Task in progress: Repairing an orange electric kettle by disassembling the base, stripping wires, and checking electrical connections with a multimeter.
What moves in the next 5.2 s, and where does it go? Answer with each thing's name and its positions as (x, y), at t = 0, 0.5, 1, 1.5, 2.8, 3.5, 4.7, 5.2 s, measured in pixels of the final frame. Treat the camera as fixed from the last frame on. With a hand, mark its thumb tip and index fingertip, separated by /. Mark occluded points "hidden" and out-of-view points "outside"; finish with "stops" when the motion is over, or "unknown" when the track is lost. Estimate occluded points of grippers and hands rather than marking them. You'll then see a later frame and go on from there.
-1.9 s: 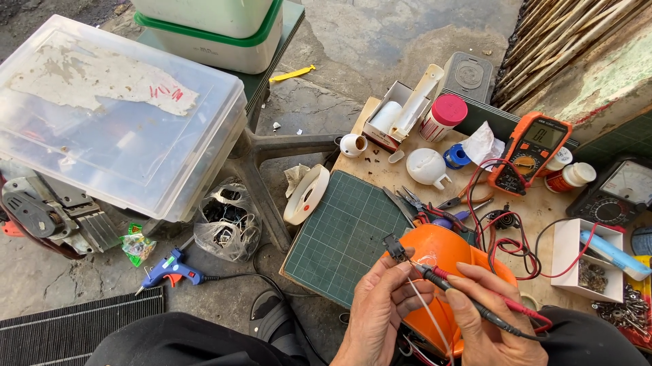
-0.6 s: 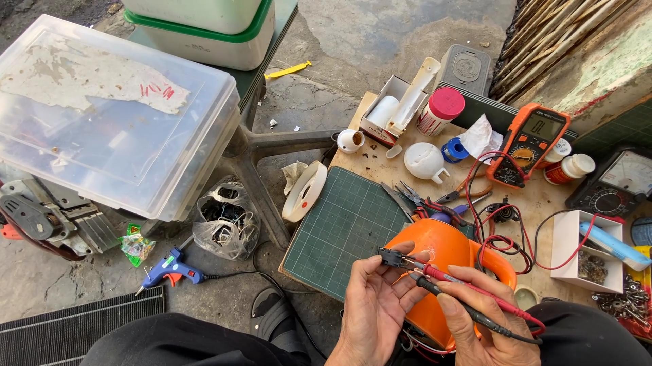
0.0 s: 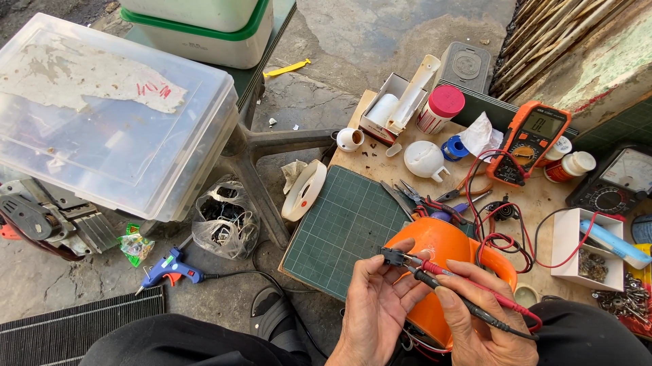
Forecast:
red and black multimeter probes: (467, 292) (468, 294) (462, 293) (458, 293) (447, 303) (446, 301) (440, 306) (438, 307)
left hand: (381, 256)/(412, 241) (381, 258)/(412, 242) (379, 258)/(409, 243) (381, 255)/(396, 236) (383, 257)/(394, 239) (390, 258)/(394, 242) (398, 267)/(394, 245) (397, 268)/(394, 246)
right hand: (444, 285)/(441, 275) (443, 286)/(442, 275) (437, 283)/(439, 274) (429, 284)/(433, 274) (424, 308)/(428, 286) (422, 296)/(425, 281) (414, 300)/(422, 281) (417, 301)/(419, 280)

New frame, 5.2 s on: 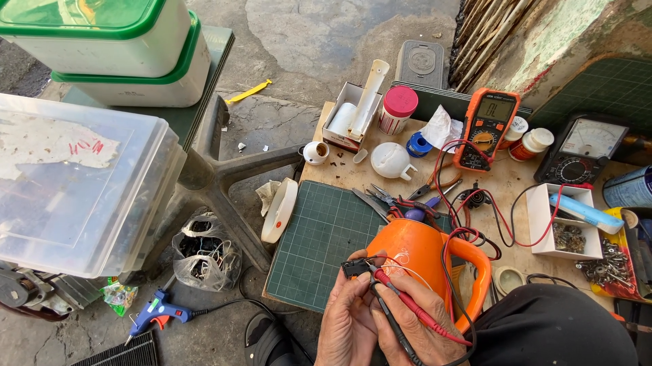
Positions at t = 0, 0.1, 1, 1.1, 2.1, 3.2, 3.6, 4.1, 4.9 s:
small black wired switch: (356, 267) (356, 267) (356, 264) (355, 264) (353, 263) (350, 265) (344, 265) (353, 264) (381, 236)
red and black multimeter probes: (401, 310) (402, 310) (401, 307) (398, 308) (390, 296) (389, 299) (388, 300) (458, 293) (492, 232)
left hand: (366, 275)/(363, 253) (366, 276)/(363, 253) (342, 266)/(361, 250) (339, 266)/(359, 250) (336, 261)/(356, 249) (335, 264)/(353, 251) (352, 266)/(353, 251) (340, 259)/(356, 249) (362, 223)/(379, 219)
right hand: (382, 308)/(380, 287) (384, 309)/(382, 285) (380, 305)/(378, 280) (378, 305)/(375, 280) (371, 297)/(370, 276) (369, 301)/(366, 279) (370, 303)/(366, 278) (443, 292)/(432, 271) (523, 209)/(535, 196)

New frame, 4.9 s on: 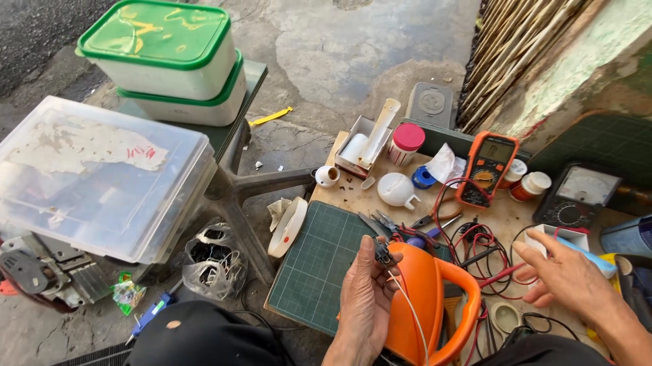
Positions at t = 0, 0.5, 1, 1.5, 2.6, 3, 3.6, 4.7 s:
orange electric kettle: (418, 300) (418, 300) (410, 302) (402, 295) (400, 291) (400, 292) (407, 261) (366, 233)
small black wired switch: (383, 253) (398, 255) (353, 254) (340, 245) (355, 250) (356, 252) (293, 240) (367, 265)
left hand: (366, 239)/(382, 238) (380, 237)/(391, 250) (339, 246)/(363, 244) (326, 242)/(345, 234) (342, 246)/(358, 229) (343, 248)/(360, 231) (275, 236)/(290, 217) (374, 279)/(366, 258)
right hand: (514, 241)/(528, 231) (411, 285)/(405, 253) (457, 267)/(455, 258) (455, 284)/(467, 267) (443, 278)/(459, 257) (444, 279)/(461, 257) (475, 251)/(486, 243) (388, 282)/(399, 271)

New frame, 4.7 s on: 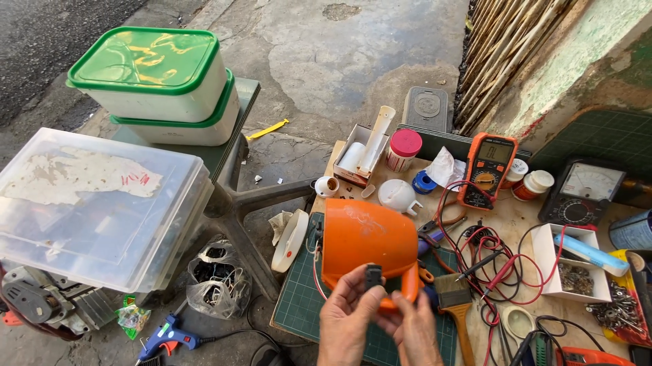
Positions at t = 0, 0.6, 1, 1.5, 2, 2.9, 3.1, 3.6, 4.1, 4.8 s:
orange electric kettle: (370, 244) (387, 251) (404, 238) (364, 257) stops
small black wired switch: (373, 277) (372, 277) (389, 272) (385, 276) (408, 296) stops
left hand: (381, 291)/(371, 269) (379, 284)/(372, 273) (395, 278)/(392, 267) (390, 285)/(384, 264) (410, 306)/(407, 291) (407, 304)/(402, 293) (410, 304)/(405, 294) (409, 305)/(404, 291) (407, 306)/(405, 284) (402, 308)/(404, 281)
right hand: (395, 292)/(406, 280) (409, 294)/(408, 295) (426, 286)/(425, 281) (405, 292)/(426, 291) (424, 284)/(415, 279) (421, 300)/(417, 284) (422, 298)/(417, 283) (418, 298)/(417, 287) (419, 295)/(416, 284) (420, 293)/(417, 284)

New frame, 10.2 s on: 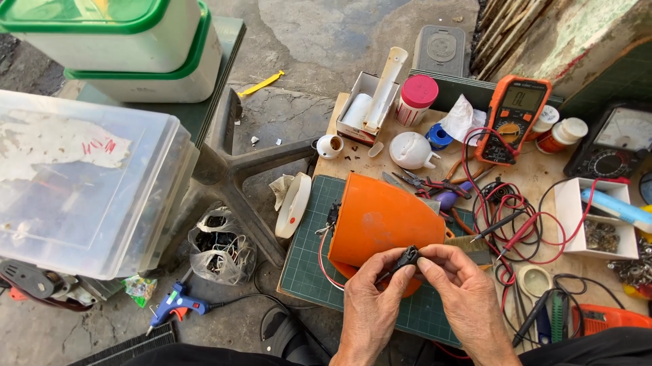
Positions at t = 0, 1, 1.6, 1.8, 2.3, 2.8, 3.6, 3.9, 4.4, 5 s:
small black wired switch: (407, 258) (377, 249) (346, 244) (344, 246) (376, 255) (393, 254) (386, 260) (392, 260) (411, 266) (406, 259)
orange-handled metal file: hidden (444, 206) (444, 206) (437, 204) (438, 207) (613, 251) (497, 275) (497, 285) (504, 316) (476, 311)
left hand: (411, 269)/(408, 249) (374, 250)/(371, 240) (353, 241)/(345, 235) (347, 241)/(339, 237) (367, 250)/(370, 242) (383, 252)/(386, 243) (374, 259)/(381, 248) (383, 260)/(390, 248) (415, 272)/(417, 251) (414, 268)/(410, 247)
right hand: (424, 263)/(419, 251) (434, 261)/(421, 244) (504, 200)/(495, 213) (449, 221)/(441, 218) (450, 226)/(456, 221) outside/(647, 246) (526, 263)/(535, 260) (511, 279)/(506, 270) (457, 291)/(446, 270) (439, 286)/(433, 262)

